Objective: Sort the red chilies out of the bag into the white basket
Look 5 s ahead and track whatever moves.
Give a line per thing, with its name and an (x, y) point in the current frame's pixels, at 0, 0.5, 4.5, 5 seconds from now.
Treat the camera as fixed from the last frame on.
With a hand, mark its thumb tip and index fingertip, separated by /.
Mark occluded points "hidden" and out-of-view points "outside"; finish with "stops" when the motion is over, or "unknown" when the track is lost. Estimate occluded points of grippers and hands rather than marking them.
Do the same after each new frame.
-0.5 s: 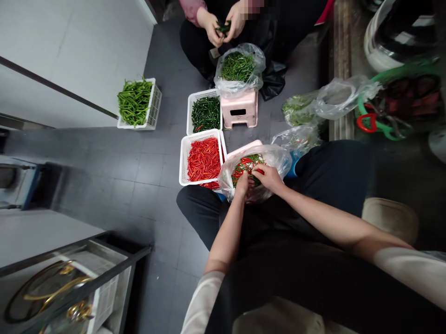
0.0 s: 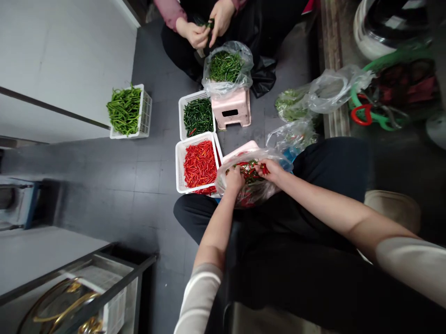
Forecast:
clear plastic bag of red chilies: (248, 178) (250, 176) (243, 187) (232, 187)
handful of red chilies: (263, 169) (263, 170) (258, 171) (187, 165)
left hand: (244, 173)/(242, 169) (244, 167)/(243, 166) (246, 186)/(246, 177) (248, 196)/(251, 190)
right hand: (256, 161)/(259, 162) (257, 163)/(257, 164) (245, 164)/(247, 166) (181, 164)/(184, 165)

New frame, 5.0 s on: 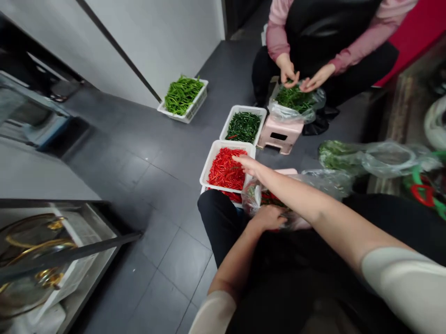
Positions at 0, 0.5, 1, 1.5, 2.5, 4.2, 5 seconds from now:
clear plastic bag of red chilies: (273, 202) (283, 201) stops
left hand: (287, 218)/(290, 214) (262, 197)/(250, 186) unknown
right hand: (233, 158)/(234, 160) (277, 197)/(277, 196) (284, 199)/(286, 199) (295, 205)/(294, 204) (300, 199)/(298, 202) (293, 208)/(294, 213) (280, 198)/(281, 196)

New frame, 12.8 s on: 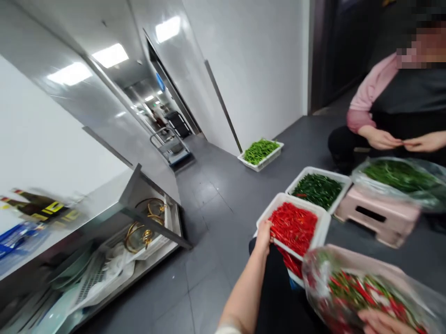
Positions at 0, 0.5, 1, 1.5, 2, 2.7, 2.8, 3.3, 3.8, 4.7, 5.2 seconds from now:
left hand: (273, 223)/(272, 226) (271, 206)/(271, 209) unknown
right hand: (366, 315)/(358, 312) (288, 217)/(291, 218) (279, 211)/(281, 211) (284, 208)/(286, 208) (286, 204)/(288, 204) (291, 214)/(290, 215) (288, 213)/(287, 214) (280, 211)/(278, 212) (303, 220)/(305, 225) (372, 282)/(374, 287) (367, 286)/(374, 292)

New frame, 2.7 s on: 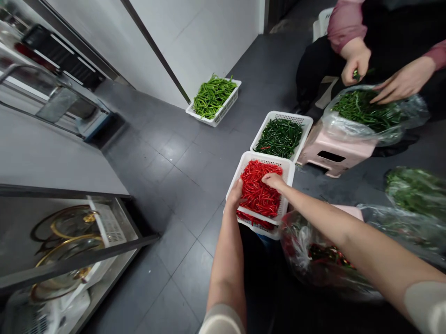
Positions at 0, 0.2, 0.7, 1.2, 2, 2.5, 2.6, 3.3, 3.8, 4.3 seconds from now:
clear plastic bag of red chilies: (328, 257) (328, 257) (328, 257) (328, 257) (342, 251) (346, 259) stops
handful of red chilies: hidden hidden hidden hidden hidden hidden hidden (351, 267) (341, 270) (343, 269)
left hand: (242, 178)/(243, 179) (235, 175)/(236, 176) (242, 181)/(242, 179) (287, 208)/(285, 210) (365, 299)/(362, 299) (339, 261)/(342, 258) (343, 259)/(341, 253) (360, 259)/(351, 257) (350, 257)/(347, 255) (362, 261)/(346, 255)
right hand: (263, 182)/(262, 184) (258, 180)/(257, 180) (251, 184)/(249, 184) (292, 208)/(294, 214) (350, 243)/(351, 246) (348, 252)/(356, 256) (359, 261)/(361, 261) (372, 273)/(370, 274) (379, 282)/(377, 286) (393, 289)/(371, 282)

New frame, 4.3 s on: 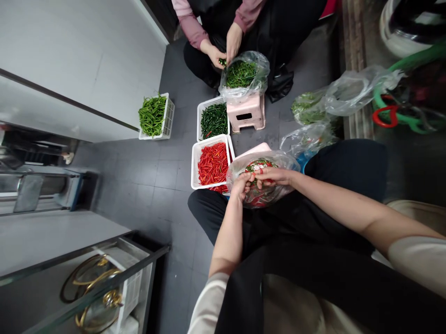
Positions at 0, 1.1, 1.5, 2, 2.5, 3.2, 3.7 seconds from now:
right hand: (254, 178)/(254, 181) (252, 179)/(251, 180) (267, 164)/(269, 165) unknown

